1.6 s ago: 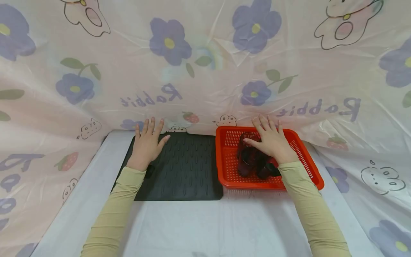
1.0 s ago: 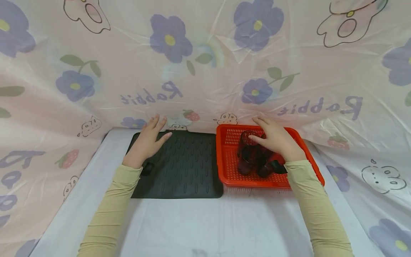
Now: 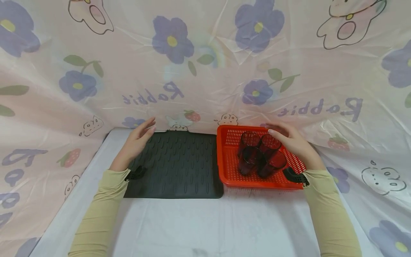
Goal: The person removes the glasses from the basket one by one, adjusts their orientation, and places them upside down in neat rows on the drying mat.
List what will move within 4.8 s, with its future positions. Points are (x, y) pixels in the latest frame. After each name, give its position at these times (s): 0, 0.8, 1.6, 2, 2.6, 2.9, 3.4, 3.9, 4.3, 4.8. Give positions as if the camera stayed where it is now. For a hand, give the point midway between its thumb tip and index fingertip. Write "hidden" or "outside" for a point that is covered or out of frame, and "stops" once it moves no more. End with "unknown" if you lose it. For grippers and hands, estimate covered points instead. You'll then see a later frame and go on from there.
left hand: (156, 122) (145, 129) unknown
right hand: (269, 128) (285, 139) (292, 147) (289, 149) (284, 151) (283, 152) (278, 159) (277, 159) (278, 160) (282, 156)

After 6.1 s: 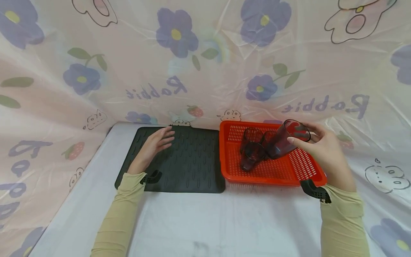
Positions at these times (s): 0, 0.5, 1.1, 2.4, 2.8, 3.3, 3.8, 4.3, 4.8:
dark translucent drinking glass: (284, 139) (269, 128) (241, 130) (212, 138) (210, 139) (203, 140) (195, 142) (189, 145) (180, 148)
left hand: (169, 128) (180, 126) (195, 127) (204, 141) (202, 141) (194, 142) (184, 138) (178, 139) (168, 142)
right hand: (298, 131) (282, 118) (254, 119) (228, 128) (225, 129) (219, 133) (212, 142) (208, 147) (217, 144)

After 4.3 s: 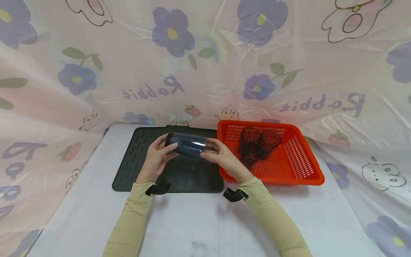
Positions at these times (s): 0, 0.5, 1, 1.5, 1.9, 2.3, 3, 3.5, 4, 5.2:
dark translucent drinking glass: (186, 145) (178, 148) (168, 151) (159, 155) (151, 155) (143, 155) (131, 152) (125, 147) (124, 144) (129, 145)
left hand: (175, 140) (165, 143) (156, 145) (146, 149) (138, 151) (130, 151) (119, 146) (114, 142) (115, 138) (125, 137)
right hand: (205, 147) (214, 144) (228, 137) (243, 130) (254, 130) (261, 131) (262, 136) (263, 137) stops

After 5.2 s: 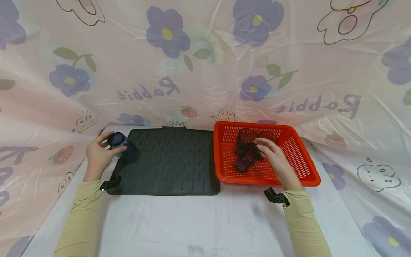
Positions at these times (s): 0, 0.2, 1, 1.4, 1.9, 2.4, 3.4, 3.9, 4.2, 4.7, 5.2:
dark translucent drinking glass: (247, 158) (247, 158) (247, 158) (247, 158) (247, 158) (247, 158) (247, 158) (247, 150) (246, 147) (239, 141) (228, 139)
right hand: (260, 142) (259, 142) (260, 143) (253, 149) (251, 153) (250, 154) (252, 152) (254, 143) (254, 139) (249, 131) (239, 130)

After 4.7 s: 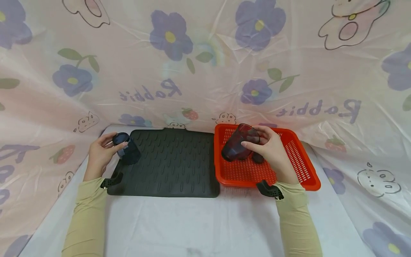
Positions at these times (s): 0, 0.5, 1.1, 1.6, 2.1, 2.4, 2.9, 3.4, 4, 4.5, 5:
dark translucent drinking glass: (240, 143) (229, 141) (220, 141) (215, 142) (209, 142) (206, 142) (201, 141) (200, 140) (198, 139) (195, 140) (194, 141)
left hand: (121, 137) (120, 137) (119, 137) (118, 138) (116, 138) (115, 140) (122, 147) (150, 145) (165, 142) (177, 144) (185, 146)
right hand: (250, 134) (240, 132) (231, 131) (226, 133) (223, 133) (221, 134) (218, 134) (217, 133) (217, 133) (214, 133) (212, 134)

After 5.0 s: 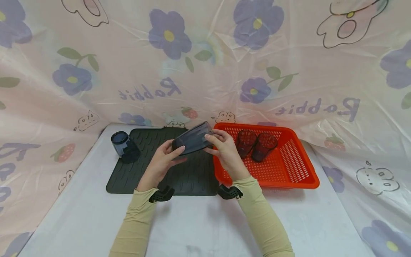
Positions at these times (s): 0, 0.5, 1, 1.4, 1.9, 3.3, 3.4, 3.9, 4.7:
dark translucent drinking glass: (193, 139) (192, 139) (190, 141) (187, 142) (174, 144) (149, 144) (148, 144) stops
left hand: (184, 144) (182, 141) (178, 137) (175, 137) (162, 138) (137, 139) stops
right hand: (211, 133) (210, 133) (208, 141) (208, 145) (229, 144) (257, 138) (259, 139) (271, 139) (292, 137)

